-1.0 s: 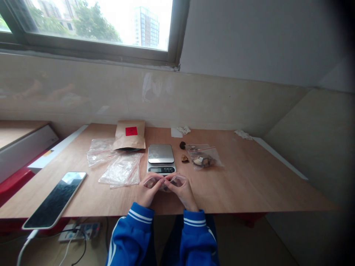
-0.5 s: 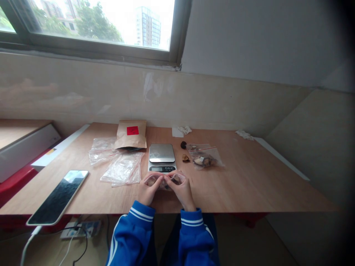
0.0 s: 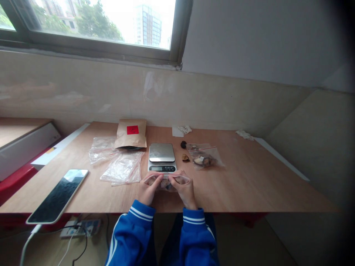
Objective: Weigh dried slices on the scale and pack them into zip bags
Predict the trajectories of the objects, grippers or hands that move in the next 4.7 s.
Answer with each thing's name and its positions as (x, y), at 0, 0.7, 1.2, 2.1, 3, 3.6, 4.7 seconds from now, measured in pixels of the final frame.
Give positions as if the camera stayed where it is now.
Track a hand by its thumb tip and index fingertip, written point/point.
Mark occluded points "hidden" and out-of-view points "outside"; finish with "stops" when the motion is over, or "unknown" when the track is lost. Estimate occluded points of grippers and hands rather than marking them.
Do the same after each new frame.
clear zip bag of dried slices: (166, 182) (164, 181) (164, 181) (161, 182) (201, 181) (214, 165) (213, 169)
left hand: (162, 177)/(162, 176) (160, 176)/(160, 175) (161, 176)/(161, 175) (145, 171)/(157, 174) (143, 171)/(159, 172) (148, 171)/(158, 178) (150, 174)/(161, 183)
right hand: (169, 177)/(169, 178) (165, 177)/(164, 177) (166, 175)/(164, 177) (175, 171)/(166, 178) (223, 163)/(211, 167) (201, 163)/(204, 157) (182, 148)/(180, 143)

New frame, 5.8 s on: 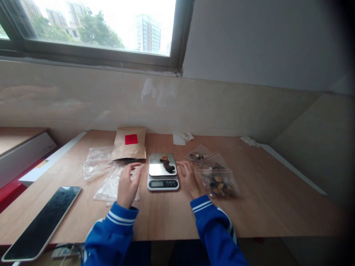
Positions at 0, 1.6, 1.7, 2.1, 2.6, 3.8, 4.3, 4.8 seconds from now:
brown paper pouch with red label: (130, 144) (133, 148) stops
left hand: (139, 170)/(140, 166) (124, 158)/(124, 153) (125, 158)/(124, 153) (124, 158)/(123, 153) (126, 159)/(126, 154) (127, 160)/(126, 155) stops
right hand: (179, 168)/(176, 164) (129, 159)/(127, 151) (130, 160)/(128, 152) (126, 165)/(127, 159) (130, 164)/(130, 162) (160, 169)/(155, 167) (133, 173)/(128, 164) (130, 161)/(126, 159)

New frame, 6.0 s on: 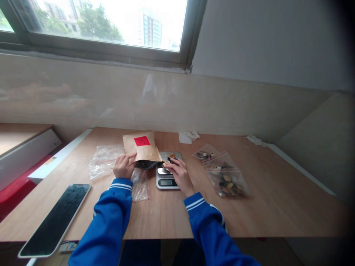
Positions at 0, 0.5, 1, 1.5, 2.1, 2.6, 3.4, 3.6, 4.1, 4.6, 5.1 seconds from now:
large cream dried slice: hidden hidden hidden hidden hidden hidden hidden hidden (146, 168) (159, 171) (180, 157)
right hand: (170, 168)/(165, 167) (186, 164)/(183, 160) (185, 161)/(182, 157) (175, 169)/(172, 164) (179, 173)/(174, 162) (135, 163)/(132, 164) (140, 161)/(138, 155) (143, 165)/(140, 161) (145, 173)/(145, 163) (161, 176)/(160, 166) (186, 155)/(183, 155)

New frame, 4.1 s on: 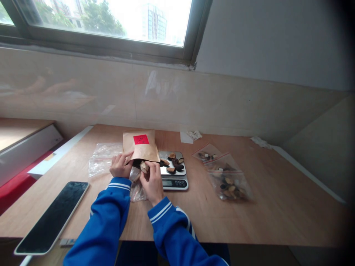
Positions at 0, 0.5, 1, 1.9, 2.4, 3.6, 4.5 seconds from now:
small pale dried slice: hidden hidden hidden hidden (178, 164) (197, 172) (197, 172)
large cream dried slice: (145, 168) (158, 171) (181, 157) (168, 165) hidden (168, 165) (169, 164)
left hand: (133, 156)/(131, 152) (133, 156)/(132, 152) (134, 157)/(133, 153) (135, 156)/(133, 153) (134, 157)/(133, 153) (130, 156)/(130, 152) (139, 185)/(138, 178)
right hand: (144, 173)/(144, 162) (160, 176)/(159, 166) (187, 155)/(183, 155) (168, 168)/(167, 161) (175, 164)/(177, 159) (173, 171)/(171, 164) (198, 169)/(192, 164)

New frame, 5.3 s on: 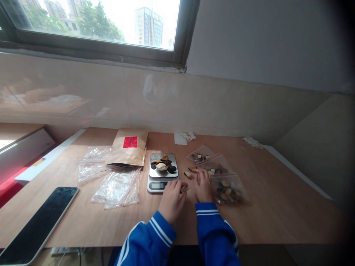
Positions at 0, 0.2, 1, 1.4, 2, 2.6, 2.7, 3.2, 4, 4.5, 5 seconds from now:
clear zip bag with red seal: (120, 188) (120, 188) (119, 186) (124, 195) (139, 195) (137, 184) (136, 184) (137, 179) (137, 176) (135, 183) (135, 183)
curved tan slice with dark rind: (184, 189) (187, 189) (198, 189) stops
large cream dried slice: (161, 167) (161, 167) (161, 167) (161, 167) (161, 167) (161, 167) (161, 167) (155, 162) (157, 159) (140, 177) (137, 179)
left hand: (183, 191)/(187, 186) (194, 180)/(197, 172) (128, 190)/(128, 190) (133, 198)/(132, 195) (119, 186)/(120, 196) (126, 177)/(133, 176) (124, 179)/(130, 180) (128, 181)/(132, 183) (127, 180)/(133, 177) (125, 184)/(131, 178) (128, 174)/(134, 172)
right hand: (197, 175)/(193, 171) (208, 176)/(203, 171) (165, 190)/(158, 191) (137, 188)/(137, 190) (161, 179)/(164, 187) (172, 173)/(170, 160) (172, 172)/(170, 162) (165, 165)/(161, 158) (159, 162)/(158, 157) (136, 183)/(140, 163) (145, 179)/(142, 177)

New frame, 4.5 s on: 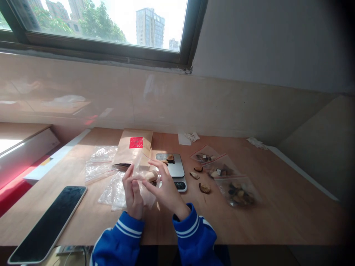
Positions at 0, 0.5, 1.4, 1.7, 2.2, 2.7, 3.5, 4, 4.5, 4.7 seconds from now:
clear zip bag with red seal: (145, 182) (144, 182) (145, 180) (144, 180) (144, 179) (143, 179) (141, 178) (156, 178) (167, 185) (165, 189)
large cream dried slice: (150, 176) (145, 178) (146, 177) (146, 177) (146, 177) (144, 177) (141, 182) (157, 183) (167, 186) (165, 190)
left hand: (134, 183)/(140, 177) (136, 173)/(142, 171) (140, 174)/(147, 172) (143, 174)/(147, 172) (138, 175)/(146, 173) (142, 174)/(144, 170) (128, 176)/(143, 172) (140, 182)/(146, 172) (145, 181)/(144, 181) (142, 179)/(142, 179)
right hand: (145, 182)/(149, 162) (154, 178)/(152, 176) (167, 160)/(165, 156) (155, 164)/(152, 154) (170, 162)/(165, 159) (150, 161)/(147, 153) (156, 179)/(154, 180) (176, 174)/(170, 174) (186, 174)/(182, 174) (186, 177)/(183, 176)

